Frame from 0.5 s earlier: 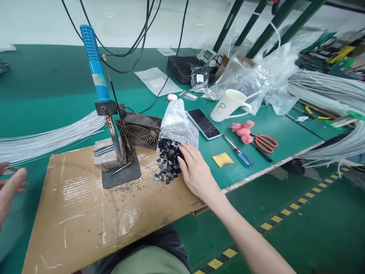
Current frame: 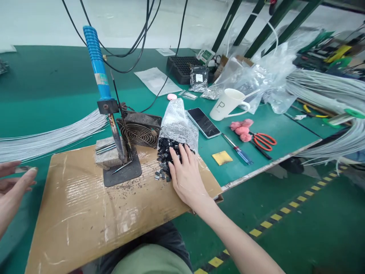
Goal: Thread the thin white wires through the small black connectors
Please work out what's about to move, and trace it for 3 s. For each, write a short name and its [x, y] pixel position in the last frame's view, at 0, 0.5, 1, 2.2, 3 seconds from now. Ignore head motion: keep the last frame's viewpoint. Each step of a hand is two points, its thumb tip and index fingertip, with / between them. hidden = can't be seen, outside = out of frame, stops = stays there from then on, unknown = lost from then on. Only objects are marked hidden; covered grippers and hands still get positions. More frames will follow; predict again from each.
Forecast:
thin silver solder wire: hidden hidden [156, 224] [148, 224] [155, 220]
right hand: [171, 163]/[169, 149] [185, 193]/[169, 200] [161, 207]/[134, 273] [178, 196]/[152, 245] [139, 218]/[142, 228]

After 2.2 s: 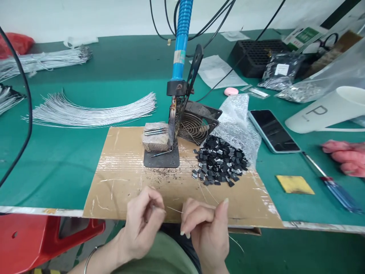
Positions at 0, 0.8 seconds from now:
right hand: [223, 201]/[185, 234] [174, 203]/[174, 213]

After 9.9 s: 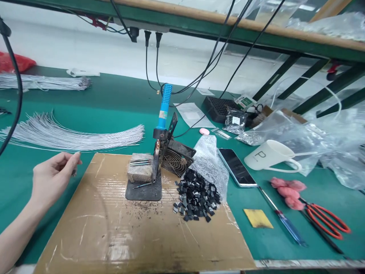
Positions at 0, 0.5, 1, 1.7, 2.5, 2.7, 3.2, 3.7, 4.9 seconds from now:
thin silver solder wire: hidden hidden [217, 249] [188, 240] [174, 248] [170, 245] [168, 243] [169, 245] [169, 234]
left hand: [81, 157]/[79, 165] [87, 161]/[82, 170] [86, 162]/[83, 171] [145, 250]/[145, 240] [150, 243]/[147, 267] [147, 240]/[141, 263] [144, 238]/[141, 261] [140, 239]/[139, 262] [143, 240]/[142, 260]

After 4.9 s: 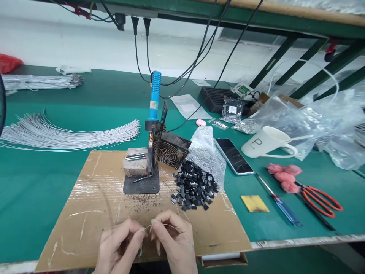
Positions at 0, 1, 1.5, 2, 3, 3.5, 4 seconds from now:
thin silver solder wire: [166, 225] [165, 220] [168, 228] [165, 235] [159, 222] stops
right hand: [152, 218]/[154, 235] [155, 214]/[155, 228] [163, 218]/[162, 234] [162, 230]/[165, 244] [148, 221]/[147, 229] stops

